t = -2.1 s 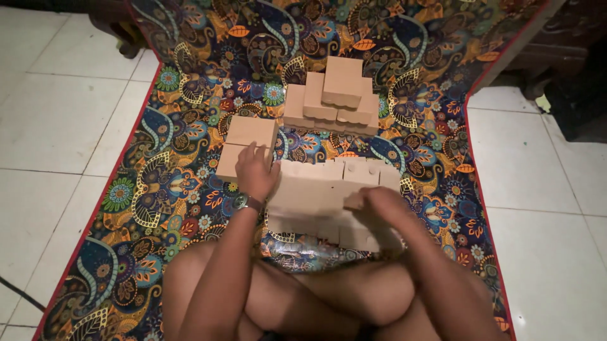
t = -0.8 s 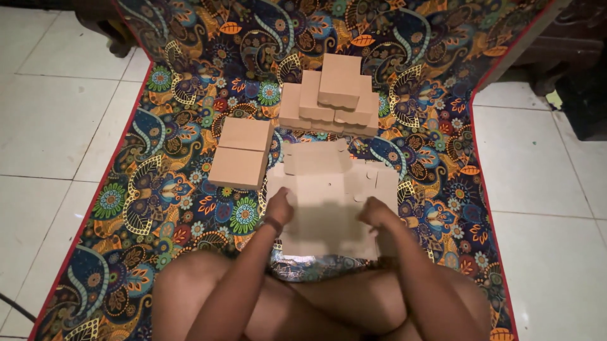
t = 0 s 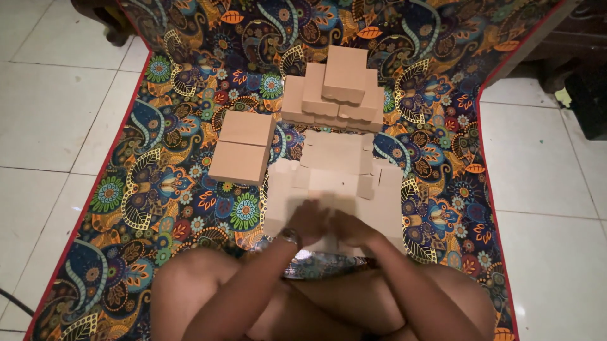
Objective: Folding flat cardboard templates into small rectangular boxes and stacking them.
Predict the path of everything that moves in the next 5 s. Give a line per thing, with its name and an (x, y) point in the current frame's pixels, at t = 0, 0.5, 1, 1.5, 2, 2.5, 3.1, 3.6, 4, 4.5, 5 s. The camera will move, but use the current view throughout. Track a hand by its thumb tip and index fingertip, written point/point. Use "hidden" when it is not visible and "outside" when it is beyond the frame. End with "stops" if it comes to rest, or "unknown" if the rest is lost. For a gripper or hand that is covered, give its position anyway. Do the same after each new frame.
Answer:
left hand: (330, 220)/(324, 213) (331, 243)/(331, 211) (334, 239)/(328, 210) (332, 238)/(327, 209) (331, 236)/(324, 209) (304, 208)/(297, 209) (302, 207)/(308, 197) (307, 239)/(304, 225) (310, 234)/(314, 235) (336, 229)/(328, 226) (331, 243)/(327, 227)
right hand: (337, 234)/(334, 219) (335, 234)/(324, 221) (346, 208)/(356, 209) (356, 264)/(356, 260) (329, 230)/(323, 213) (327, 234)/(324, 223) (320, 240)/(325, 223) (320, 240)/(326, 226) (319, 238)/(326, 224) (349, 223)/(343, 213) (351, 235)/(347, 217)

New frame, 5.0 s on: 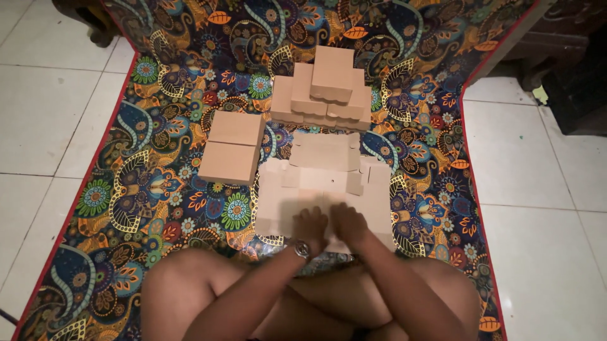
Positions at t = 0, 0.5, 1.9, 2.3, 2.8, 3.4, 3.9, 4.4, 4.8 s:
brown cardboard box template: (322, 189) (322, 191) (323, 203) (323, 201) (319, 222) stops
left hand: (324, 241)/(319, 224) (315, 229)/(316, 227) (307, 213)/(302, 208) (308, 206)/(303, 200) (288, 202)/(277, 198) (296, 200)/(303, 191) (295, 200)/(300, 192) (300, 186)/(299, 173) (310, 192)/(301, 174)
right hand: (343, 232)/(339, 215) (340, 235)/(339, 218) (340, 215)/(340, 214) (335, 208)/(334, 209) (352, 217)/(353, 209) (339, 197)/(333, 192) (341, 198)/(336, 186) (337, 191)/(332, 181) (336, 184)/(336, 176)

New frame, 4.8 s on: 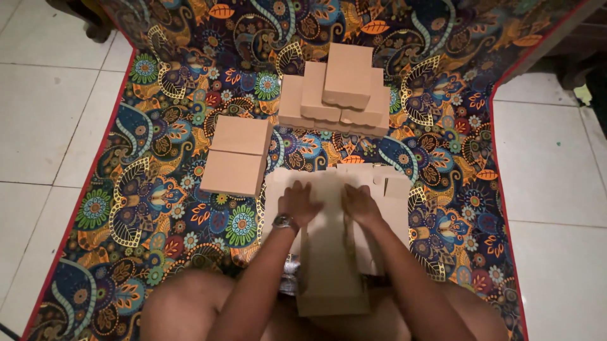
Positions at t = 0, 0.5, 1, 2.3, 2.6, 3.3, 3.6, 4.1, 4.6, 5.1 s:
brown cardboard box template: (328, 241) (332, 217) (326, 211) (326, 198) (327, 200) (320, 203) (324, 192) (320, 194) (333, 203) (335, 203)
left hand: (318, 206)/(308, 185) (306, 181)/(301, 163) (305, 252)/(304, 248) (311, 241)/(314, 212) (316, 255)/(318, 214) (311, 245)/(304, 246) (303, 223)/(313, 213) (307, 224)/(313, 222) (309, 212)/(320, 196) (313, 227)/(317, 192)
right hand: (346, 198)/(346, 187) (371, 188)/(381, 169) (337, 278)/(334, 261) (344, 242)/(342, 211) (348, 242)/(344, 214) (344, 248)/(346, 237) (343, 234)/(341, 226) (358, 227)/(353, 221) (367, 229)/(357, 209) (347, 234)/(352, 208)

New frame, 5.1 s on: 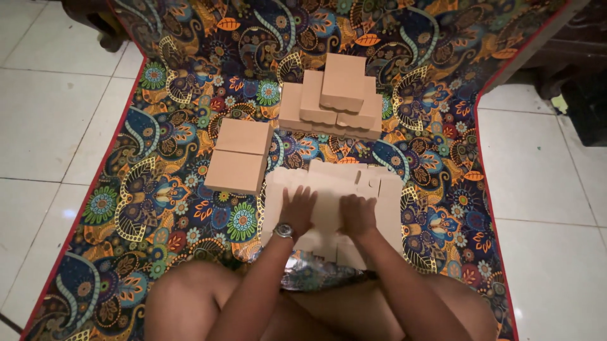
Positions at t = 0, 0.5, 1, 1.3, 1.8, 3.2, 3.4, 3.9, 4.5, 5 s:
brown cardboard box template: (332, 201) (327, 204) (328, 221) (328, 225) (330, 225) (327, 233) (326, 232) (327, 232) (342, 211) (317, 222)
left hand: (311, 224)/(316, 191) (316, 217)/(305, 213) (308, 194)/(291, 186) (305, 182)/(301, 168) (302, 198)/(310, 188) (310, 215)/(316, 201) (311, 213)/(319, 201) (314, 216)/(321, 204) (307, 198)/(319, 178) (307, 237)/(312, 224)
right hand: (344, 230)/(348, 205) (352, 235)/(347, 229) (355, 204)/(358, 190) (352, 201)/(358, 179) (369, 203)/(358, 188) (344, 221)/(336, 206) (336, 222)/(327, 206) (341, 217)/(336, 200) (393, 188)/(391, 177) (342, 214)/(346, 205)

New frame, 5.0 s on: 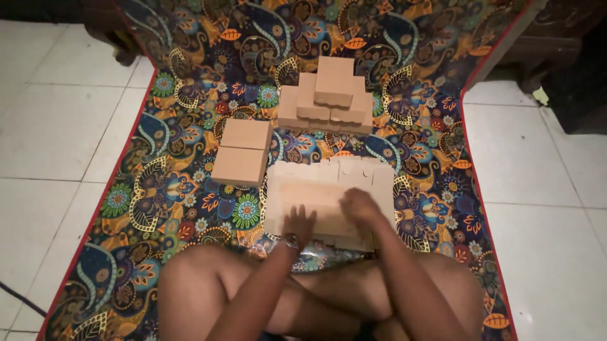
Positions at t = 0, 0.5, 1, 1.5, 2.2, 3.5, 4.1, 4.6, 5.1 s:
brown cardboard box template: (318, 210) (320, 206) (326, 203) (326, 190) (327, 189) (333, 185) (335, 184) (327, 176) (325, 177)
left hand: (309, 225)/(314, 213) (315, 218)/(308, 204) (317, 223)/(313, 214) (295, 191)/(289, 180) (294, 197)/(286, 192) (309, 203)/(303, 195) (322, 210)/(314, 206) (295, 193)/(294, 186) (324, 198)/(311, 177)
right hand: (341, 202)/(345, 194) (301, 197)/(308, 186) (380, 198)/(380, 194) (345, 216)/(343, 202) (316, 237)/(320, 217) (315, 210)/(318, 206) (317, 212)/(310, 203) (352, 200)/(366, 195) (353, 198)/(357, 203)

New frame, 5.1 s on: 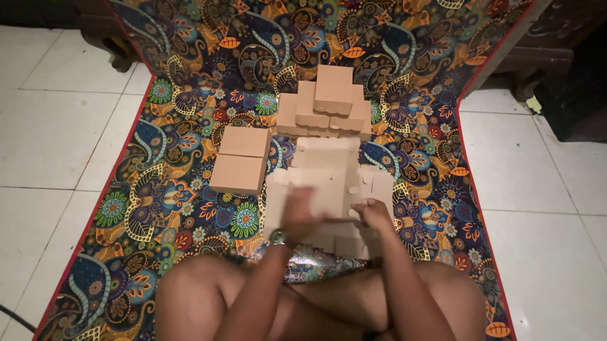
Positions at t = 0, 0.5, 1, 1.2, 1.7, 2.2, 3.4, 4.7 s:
brown cardboard box template: (324, 187) (318, 184) (320, 186) (321, 187) (323, 186) (319, 187) (331, 188) (339, 185)
left hand: (325, 208)/(310, 187) (326, 204)/(322, 204) (325, 211)/(331, 206) (328, 210)/(334, 206) (326, 214)/(335, 206) (322, 207)/(333, 205) (322, 200)/(316, 190) (333, 198)/(329, 190)
right hand: (353, 207)/(357, 212) (340, 206)/(344, 201) (335, 212)/(339, 202) (335, 214)/(340, 204) (331, 212)/(340, 204) (328, 214)/(330, 211) (336, 195)/(334, 194) (330, 195)/(329, 198)

